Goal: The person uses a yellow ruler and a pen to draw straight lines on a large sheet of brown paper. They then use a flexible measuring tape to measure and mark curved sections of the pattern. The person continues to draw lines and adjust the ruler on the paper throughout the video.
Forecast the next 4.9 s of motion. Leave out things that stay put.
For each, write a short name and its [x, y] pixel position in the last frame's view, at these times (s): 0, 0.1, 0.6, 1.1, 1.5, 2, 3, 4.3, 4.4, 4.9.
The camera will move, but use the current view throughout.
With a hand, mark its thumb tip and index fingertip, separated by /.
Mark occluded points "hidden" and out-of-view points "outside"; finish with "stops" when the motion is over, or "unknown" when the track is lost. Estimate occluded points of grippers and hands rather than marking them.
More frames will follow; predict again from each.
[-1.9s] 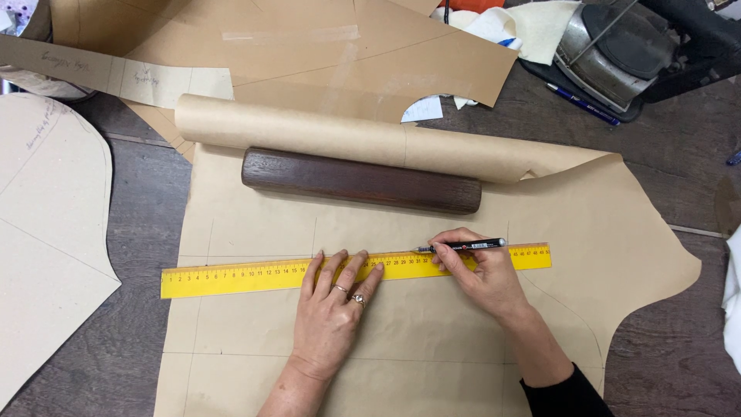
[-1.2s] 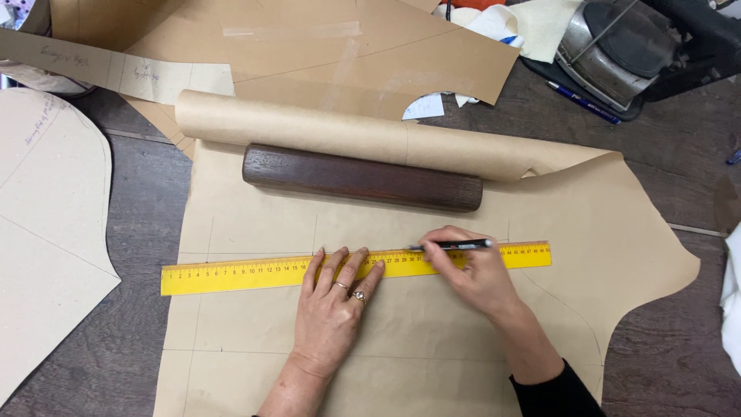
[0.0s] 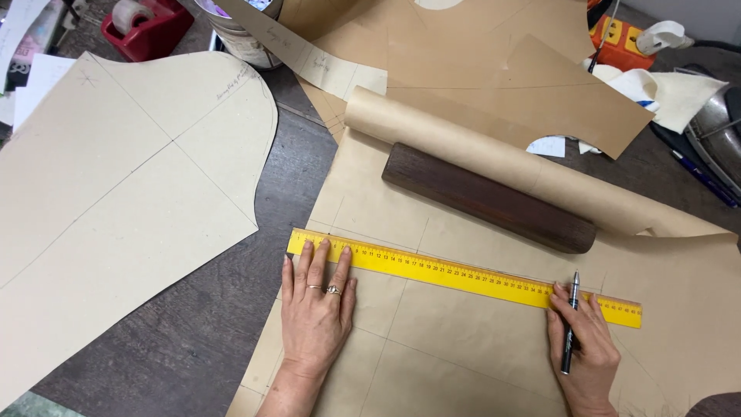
black pen: [571, 322] [570, 323] [573, 324] [570, 324] [570, 323] [571, 324] [447, 256] [480, 258] [507, 263] [573, 293]
left hand: [355, 281]/[347, 247] [355, 281]/[347, 247] [354, 282]/[348, 250] [351, 284]/[354, 255] [351, 283]/[356, 257] [363, 291]/[356, 255] [385, 328]/[386, 265] [393, 318]/[390, 260] [393, 318]/[390, 261] [387, 318]/[389, 260]
right hand: [548, 310]/[553, 298] [550, 311]/[554, 298] [552, 313]/[556, 301] [546, 316]/[550, 299] [546, 315]/[552, 298] [546, 314]/[551, 301] [424, 254]/[412, 245] [460, 258]/[451, 255] [485, 262]/[475, 260] [550, 289]/[540, 271]

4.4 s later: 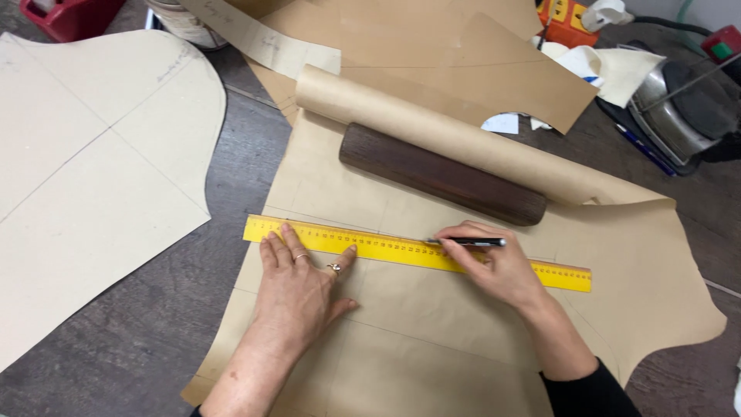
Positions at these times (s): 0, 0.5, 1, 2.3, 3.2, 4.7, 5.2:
yellow ruler: [419, 254] [422, 256] [403, 358] outside outside outside outside
black pen: [465, 241] [528, 266] [484, 386] outside outside outside outside
left hand: [359, 304]/[354, 247] [354, 303]/[353, 246] [299, 393]/[287, 350] outside/[243, 411] outside outside outside
right hand: [444, 241]/[435, 240] [507, 263]/[497, 246] [459, 392]/[461, 372] outside outside outside outside

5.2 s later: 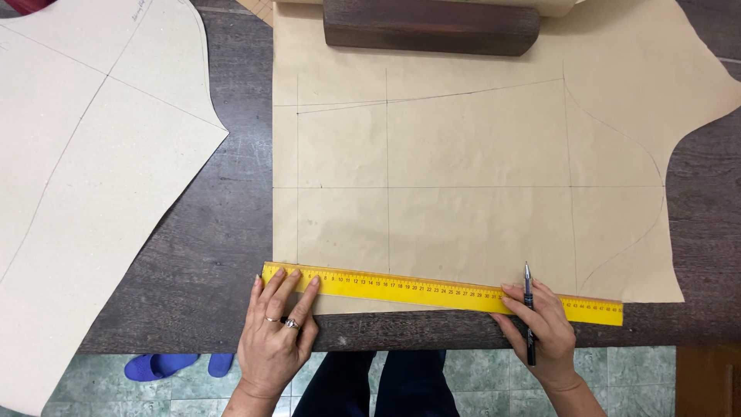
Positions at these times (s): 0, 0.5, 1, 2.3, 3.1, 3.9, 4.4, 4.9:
yellow ruler: [441, 294] [441, 295] [441, 295] [438, 293] [430, 299] [430, 297] [438, 312] [444, 315]
black pen: [529, 314] [530, 313] [532, 315] [531, 313] [331, 275] [466, 294] [549, 325] [576, 304]
left hand: [308, 312]/[316, 281] [309, 311]/[316, 282] [310, 310]/[318, 282] [346, 334]/[348, 288] [356, 354]/[347, 293] [356, 353]/[352, 291] [352, 352]/[353, 304] [347, 330]/[337, 288]
right hand: [495, 315]/[504, 301] [496, 315]/[504, 301] [498, 316]/[504, 303] [497, 313]/[505, 301] [313, 281]/[304, 272] [444, 300]/[433, 288] [524, 332]/[517, 303] [553, 310]/[543, 286]

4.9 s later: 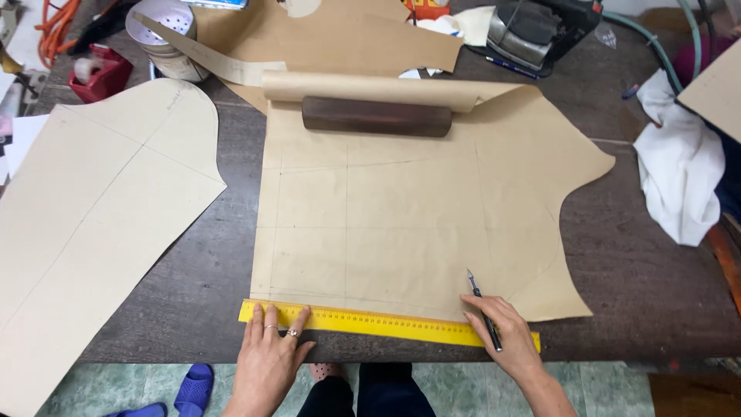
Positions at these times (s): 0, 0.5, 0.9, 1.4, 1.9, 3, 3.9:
yellow ruler: [389, 326] [404, 326] [419, 317] [450, 267] [493, 236] [487, 228] [490, 228]
black pen: [484, 310] [515, 304] [534, 301] [582, 268] [593, 250] [599, 244] [599, 244]
left hand: [312, 344]/[305, 307] [311, 333]/[299, 300] [311, 317]/[295, 303] [369, 266]/[359, 257] [412, 262]/[404, 238] [404, 263]/[398, 234] [405, 262]/[399, 233]
right hand: [468, 316]/[461, 298] [497, 321]/[491, 300] [515, 322]/[506, 298] [559, 280]/[561, 257] [574, 257]/[573, 241] [586, 243]/[584, 232] [587, 243]/[584, 233]

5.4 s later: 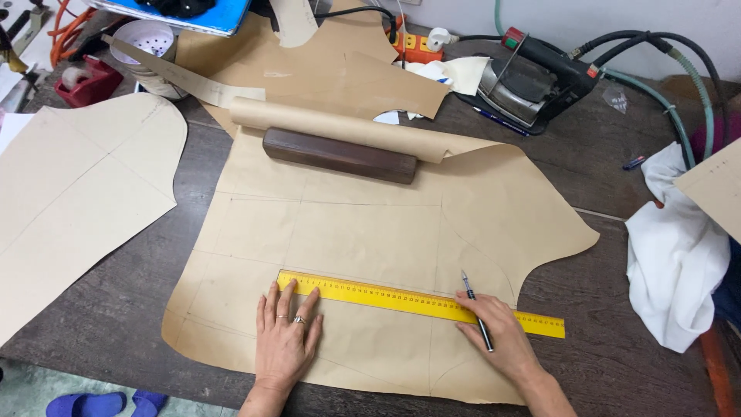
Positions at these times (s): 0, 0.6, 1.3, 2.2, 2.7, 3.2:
black pen: [477, 310] [475, 316] [470, 316] [467, 315] [462, 313] [406, 256]
right hand: [456, 328]/[456, 299] [456, 329]/[456, 305] [447, 333]/[449, 311] [442, 331]/[447, 311] [438, 324]/[442, 309] [403, 271]/[401, 245]

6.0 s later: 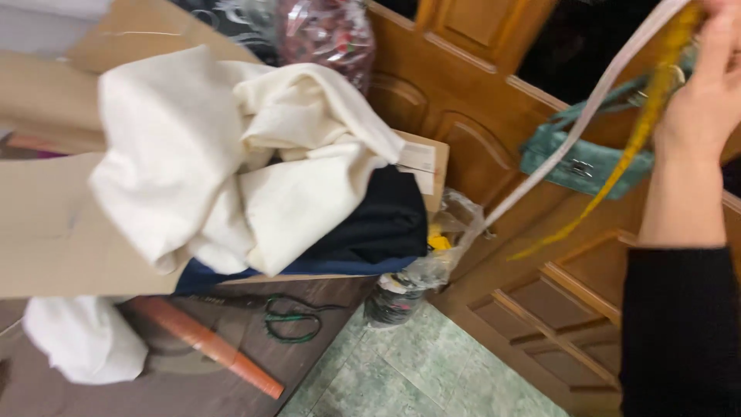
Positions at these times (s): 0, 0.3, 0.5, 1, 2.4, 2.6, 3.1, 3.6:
yellow and white measuring tape: [619, 98] [350, 277] outside outside outside outside outside outside
right hand: [721, 23]/[698, 13] [328, 251]/[313, 255] outside outside outside outside outside outside

